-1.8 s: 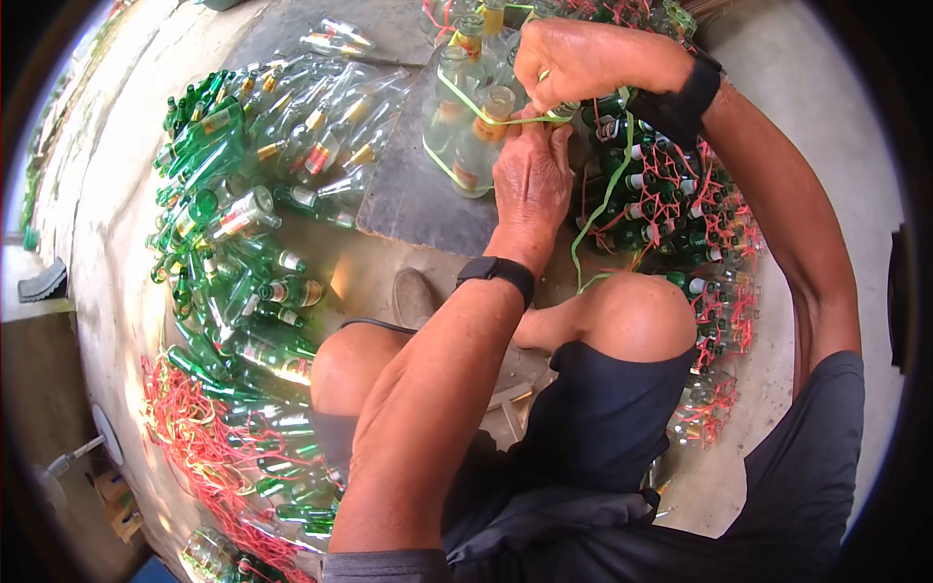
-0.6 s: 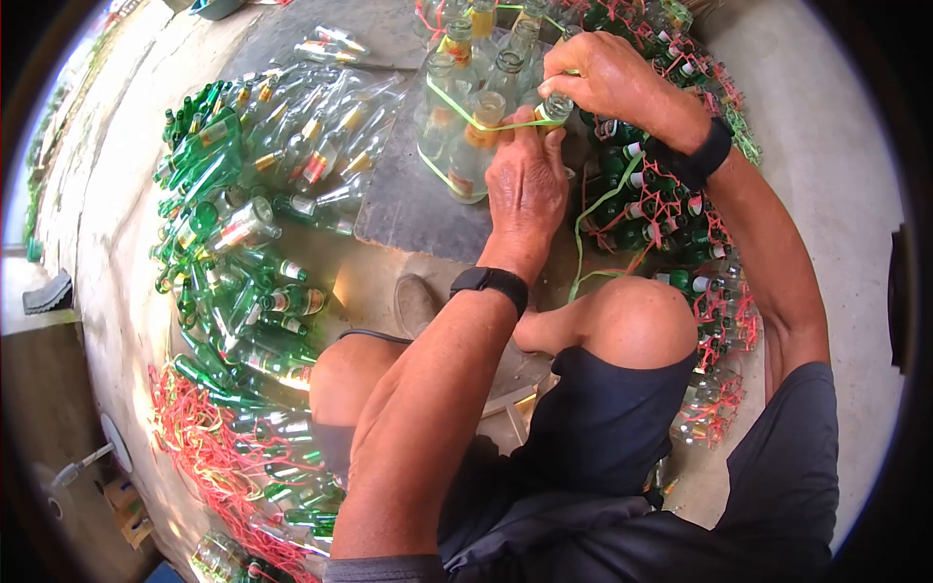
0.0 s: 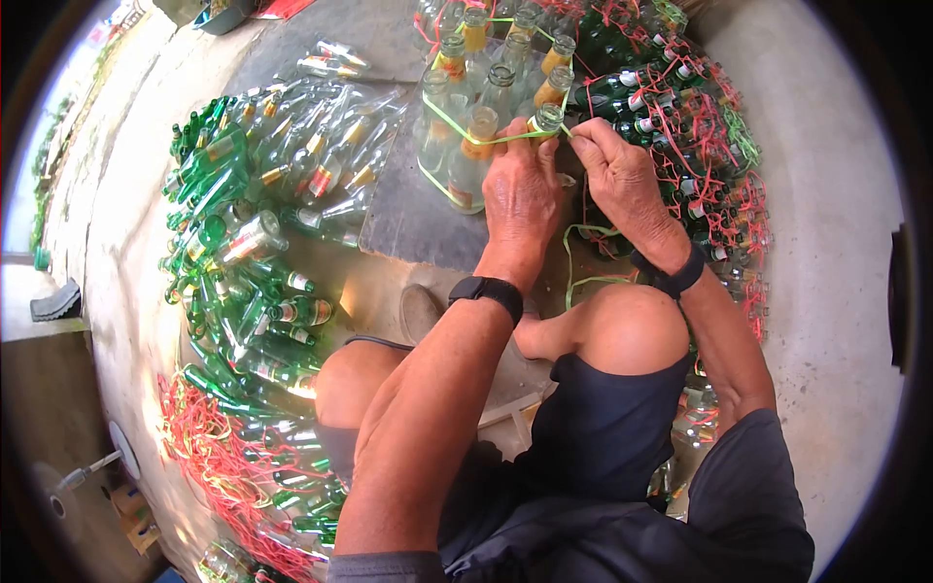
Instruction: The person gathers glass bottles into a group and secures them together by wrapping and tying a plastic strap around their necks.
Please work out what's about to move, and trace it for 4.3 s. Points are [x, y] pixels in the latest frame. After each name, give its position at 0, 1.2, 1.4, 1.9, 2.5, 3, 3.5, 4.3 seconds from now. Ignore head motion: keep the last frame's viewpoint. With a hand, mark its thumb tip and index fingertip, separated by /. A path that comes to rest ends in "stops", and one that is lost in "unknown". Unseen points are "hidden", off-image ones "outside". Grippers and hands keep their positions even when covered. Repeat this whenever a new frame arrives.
left hand: [551, 142]/[530, 124] [536, 156]/[536, 169] [524, 157]/[520, 169] [499, 149]/[488, 165] [492, 151]/[484, 159] [497, 142]/[503, 168] [497, 144]/[506, 171] [514, 145]/[526, 164]
right hand: [578, 141]/[579, 137] [543, 246]/[550, 247] [572, 171]/[566, 160] [520, 117]/[505, 120] [516, 124]/[499, 121] [513, 130]/[506, 120] [513, 107]/[539, 116] [542, 72]/[509, 58]

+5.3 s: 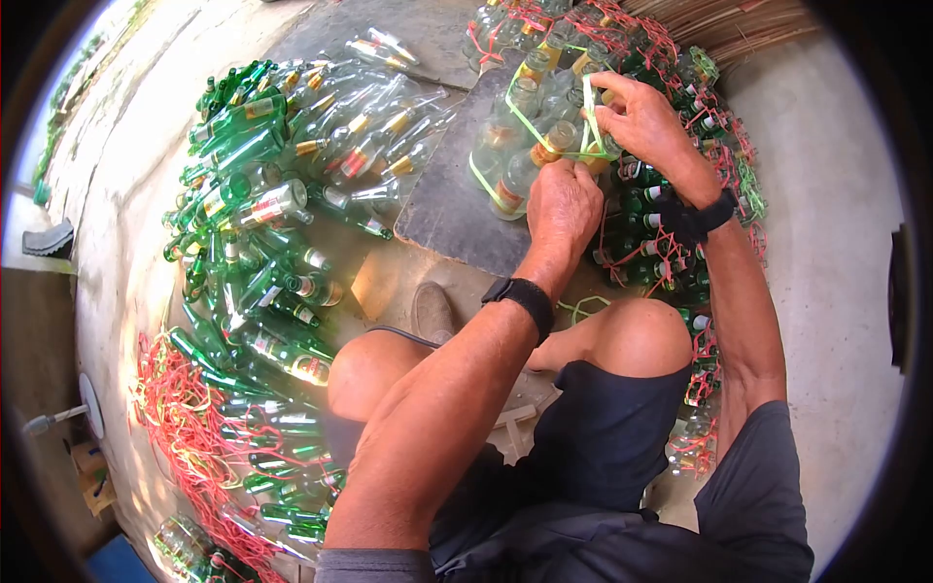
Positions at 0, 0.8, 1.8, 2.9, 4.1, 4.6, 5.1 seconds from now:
green plastic strap: [583, 149] [581, 152] [574, 154] [575, 148] [579, 134] stops
left hand: [581, 164]/[582, 182] [579, 174]/[579, 191] [567, 179]/[566, 189] [566, 176]/[566, 189] [550, 98]/[544, 103] [537, 101]/[534, 99] [525, 115]/[526, 107]
right hand: [594, 109]/[588, 83] [581, 106]/[583, 88] [591, 134]/[579, 86] [585, 146]/[582, 85] [582, 145]/[582, 89] [582, 135]/[583, 88] [582, 134]/[584, 84]

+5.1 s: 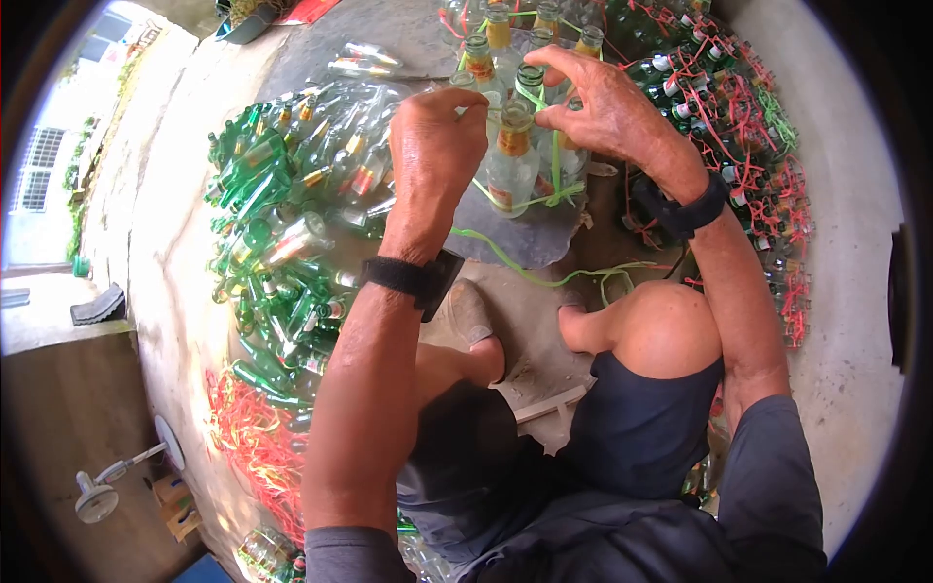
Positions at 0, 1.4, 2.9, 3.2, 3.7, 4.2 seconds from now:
green plastic strap: [536, 108] [535, 111] [509, 104] [513, 100] [520, 95] [522, 90]
left hand: [476, 109]/[478, 99] [488, 128]/[486, 128] [493, 117]/[491, 135] [494, 113]/[494, 127] [498, 114]/[506, 122] [497, 117]/[508, 121]
right hand: [545, 110]/[532, 54] [533, 85]/[508, 62] [519, 83]/[527, 80] [534, 78]/[549, 64] [551, 69]/[576, 53] [546, 54]/[565, 50]

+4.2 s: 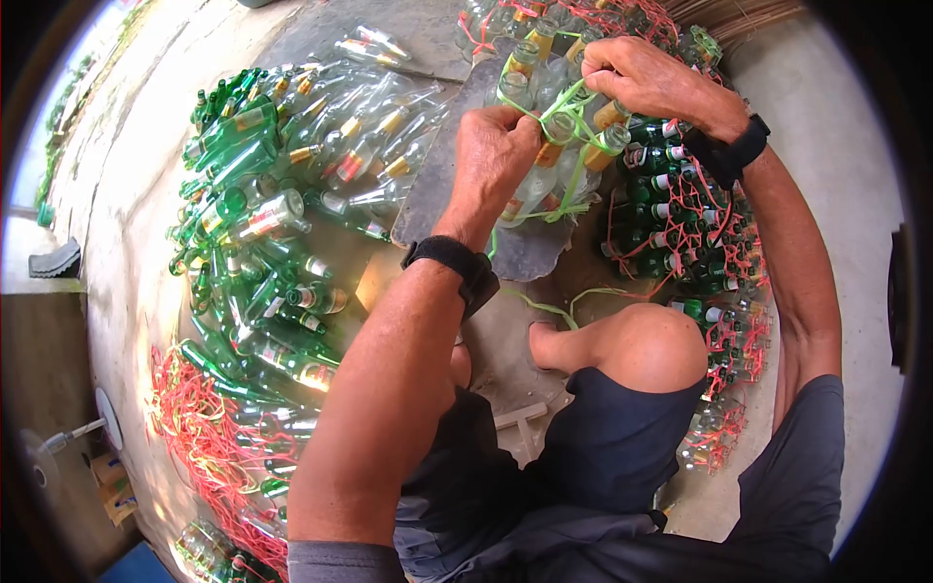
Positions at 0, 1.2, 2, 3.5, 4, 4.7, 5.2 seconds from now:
green plastic strap: [558, 105] [552, 108] [533, 110] [546, 111] [547, 112] [580, 138] [582, 141]
bundle of clear glass bottles: [554, 127] [554, 127] [554, 127] [554, 127] [551, 127] [540, 122] [529, 127]
left hand: [532, 124]/[536, 130] [515, 117]/[510, 122] [504, 110]/[500, 115] [492, 94]/[502, 66] [495, 98]/[501, 75] [560, 153]/[536, 149] [557, 158]/[541, 141]
right hand: [591, 77]/[606, 77] [599, 83]/[599, 92] [526, 122]/[562, 84] [595, 154]/[607, 120] [599, 152]/[609, 125] [625, 121]/[608, 99] [616, 149]/[608, 131]

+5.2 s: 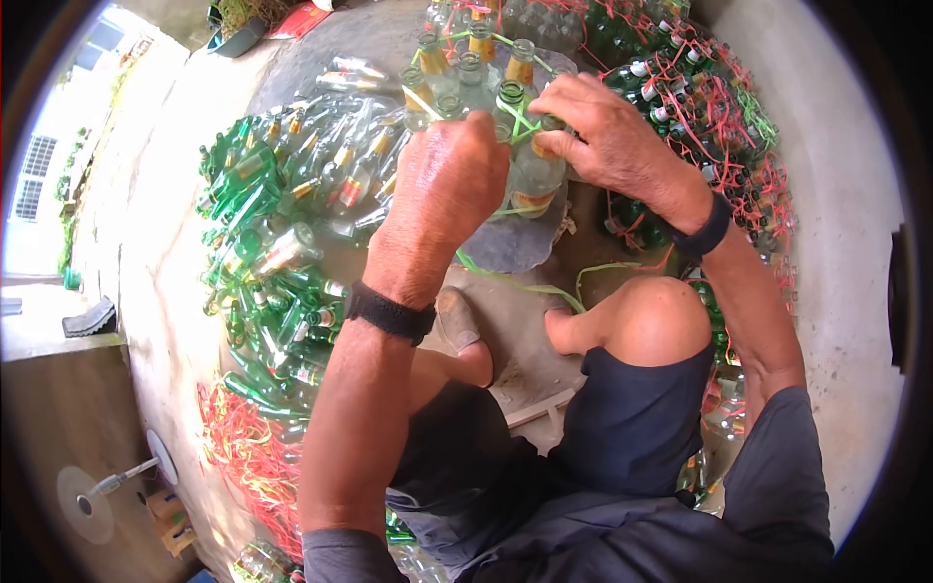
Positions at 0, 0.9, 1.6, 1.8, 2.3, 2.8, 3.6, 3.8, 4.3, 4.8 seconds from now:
green plastic strap: [520, 128] [510, 127] [510, 128] [509, 128] [480, 151] [482, 148] [480, 144] [482, 144] [479, 129] [490, 121]
left hand: [499, 152]/[482, 139] [473, 113]/[472, 106] [466, 137]/[462, 131] [465, 137]/[461, 130] [459, 146]/[456, 148] [464, 148]/[462, 148] [467, 142]/[466, 149] [465, 139]/[468, 146] stops
right hand: [557, 127]/[546, 112] [543, 141]/[534, 124] [542, 140]/[535, 126] [542, 139]/[535, 125] [541, 138]/[532, 123] [513, 112]/[500, 107] [512, 122]/[474, 133] [508, 123]/[486, 130] [500, 99]/[508, 91] [530, 88]/[549, 75]

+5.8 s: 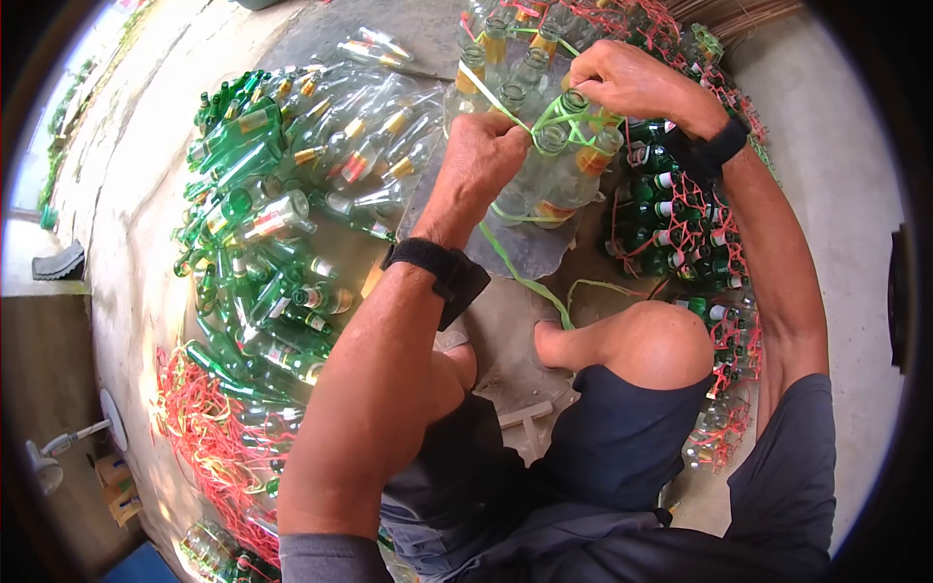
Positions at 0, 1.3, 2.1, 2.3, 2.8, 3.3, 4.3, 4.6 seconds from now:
green plastic strap: [548, 121] [541, 115] [547, 113] [554, 111] [543, 110] [532, 115] stops
left hand: [522, 137]/[526, 144] [500, 113]/[495, 116] [509, 90]/[520, 91] [531, 90]/[534, 88] [540, 76]/[536, 64] [508, 83]/[487, 66] [480, 82]/[475, 83] [480, 84]/[473, 85]
right hand: [578, 81]/[586, 82] [602, 149]/[606, 131] [601, 151]/[605, 130] [600, 151]/[608, 136] [600, 152]/[601, 130] [601, 152]/[599, 131] [601, 154]/[607, 131] [596, 156]/[609, 133]

